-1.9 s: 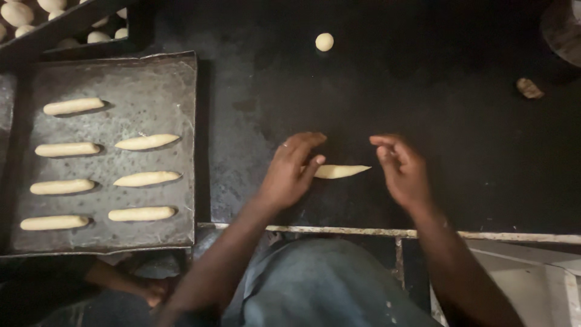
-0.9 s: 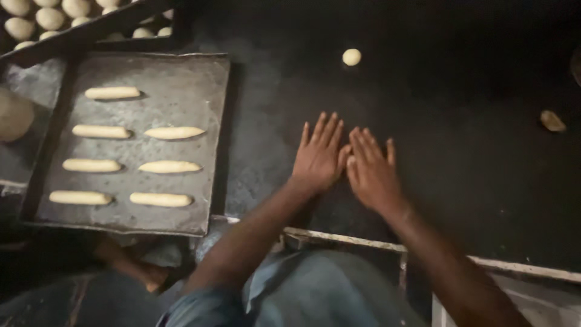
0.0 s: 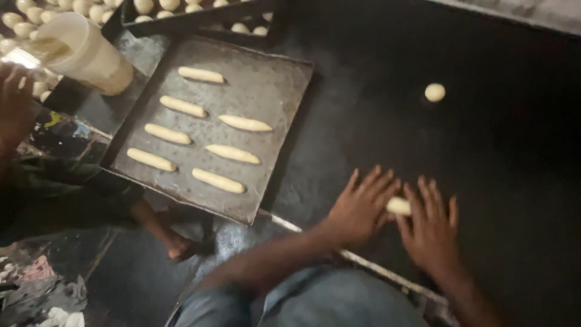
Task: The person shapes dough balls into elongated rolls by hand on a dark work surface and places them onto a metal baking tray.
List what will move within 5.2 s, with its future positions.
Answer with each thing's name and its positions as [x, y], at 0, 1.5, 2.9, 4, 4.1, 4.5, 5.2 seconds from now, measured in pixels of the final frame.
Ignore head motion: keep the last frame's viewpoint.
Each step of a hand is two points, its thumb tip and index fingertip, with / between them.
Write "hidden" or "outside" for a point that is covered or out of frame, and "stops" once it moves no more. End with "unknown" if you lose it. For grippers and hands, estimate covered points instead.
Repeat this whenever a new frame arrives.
tapered dough roll: [398, 206] [386, 199] [259, 94] [259, 77] stops
left hand: [393, 218]/[395, 183] [359, 201]/[367, 172] [244, 95]/[251, 87] [239, 62]/[237, 53] [239, 79]/[244, 68] [237, 74]/[243, 71] [225, 69]/[233, 52]
right hand: [397, 214]/[410, 184] [404, 218]/[415, 195] [269, 107]/[275, 96] [293, 74]/[290, 66] [285, 82]/[284, 76] [284, 85]/[281, 70] [285, 86]/[281, 77]

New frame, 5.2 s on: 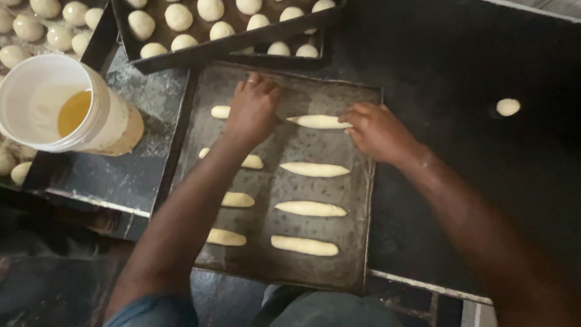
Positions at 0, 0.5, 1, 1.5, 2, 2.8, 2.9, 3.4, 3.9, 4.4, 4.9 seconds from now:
tapered dough roll: [320, 121] [330, 111] stops
tapered dough roll: [315, 169] [315, 170] [332, 168] [535, 224] [524, 241] [503, 225] [497, 207] [499, 203] [522, 247] [516, 249] [420, 245]
left hand: [275, 114]/[284, 96] [297, 179]/[304, 161] [315, 175]/[316, 159] [496, 225]/[498, 214] [483, 229]/[484, 201] [478, 228]/[476, 190] [482, 181]/[473, 149] [482, 174]/[470, 145] [454, 231]/[457, 199] [485, 253]/[483, 238] [396, 252]/[387, 241]
right hand: [348, 131]/[341, 121] [326, 183]/[324, 158] [342, 177]/[337, 157] [523, 230]/[521, 208] [516, 239]/[524, 207] [481, 231]/[494, 193] [481, 185]/[503, 157] [490, 177]/[508, 152] [548, 231]/[543, 209] [495, 255]/[493, 238] [420, 250]/[406, 241]

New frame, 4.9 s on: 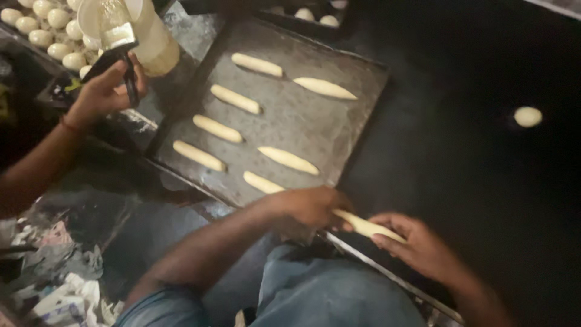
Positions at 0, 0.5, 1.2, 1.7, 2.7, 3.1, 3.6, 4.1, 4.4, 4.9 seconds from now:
tapered dough roll: [367, 227] [285, 118] [297, 125] [301, 125] [308, 117] stops
tapered dough roll: [289, 160] [289, 160] [289, 160] [289, 160] [290, 165] [340, 197] [471, 249] [471, 244] [471, 242] [480, 214]
left hand: [348, 230]/[348, 221] [279, 128]/[282, 120] [270, 118]/[274, 109] [282, 129]/[290, 117] [272, 172]/[281, 155] [322, 195]/[327, 187] [435, 247]/[444, 234] [460, 212]/[460, 181] [445, 238]/[456, 208] [450, 211]/[470, 180]
right hand: [375, 236]/[367, 226] [303, 137]/[305, 121] [347, 146]/[344, 131] [338, 145]/[338, 133] [306, 183]/[310, 171] [351, 217]/[350, 206] [467, 260]/[470, 241] [463, 215]/[482, 190] [452, 241]/[471, 213] [461, 214]/[484, 188]

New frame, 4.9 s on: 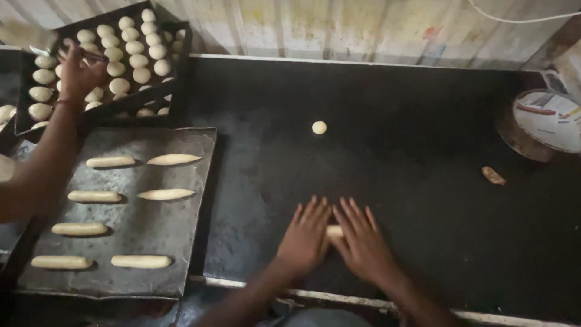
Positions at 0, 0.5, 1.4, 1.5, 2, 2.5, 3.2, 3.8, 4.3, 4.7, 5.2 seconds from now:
tapered dough roll: [334, 231] [330, 238] [306, 282] [283, 289] [143, 250] [153, 246] [145, 246] [159, 236] stops
left hand: [327, 239]/[327, 207] [326, 243]/[322, 215] [305, 287]/[302, 275] [290, 290]/[289, 282] [161, 260]/[166, 243] [159, 256]/[162, 245] [157, 256]/[163, 246] [160, 243]/[166, 234] [273, 299]/[293, 235] outside/[438, 258] [437, 263]/[470, 292]
right hand: [333, 237]/[339, 208] [330, 243]/[334, 216] [330, 295]/[327, 280] [312, 298]/[308, 286] [182, 260]/[183, 245] [211, 254]/[203, 243] [218, 256]/[217, 242] [299, 259]/[300, 246] [286, 282]/[286, 239] [413, 241]/[404, 218] [415, 312]/[410, 266]

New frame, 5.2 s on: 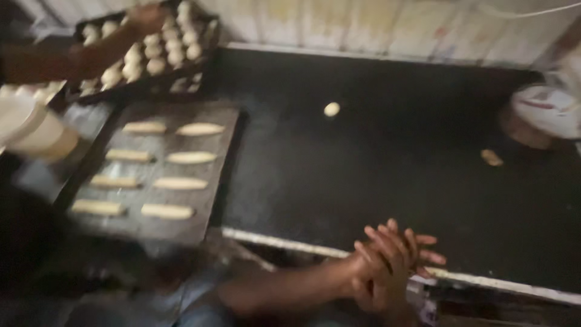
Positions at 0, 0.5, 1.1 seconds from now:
left hand: [400, 236]/[429, 266] [337, 217]/[365, 234] [127, 19]/[135, 9]
right hand: [372, 269]/[372, 233] [350, 240]/[354, 210] [282, 226]/[272, 213]

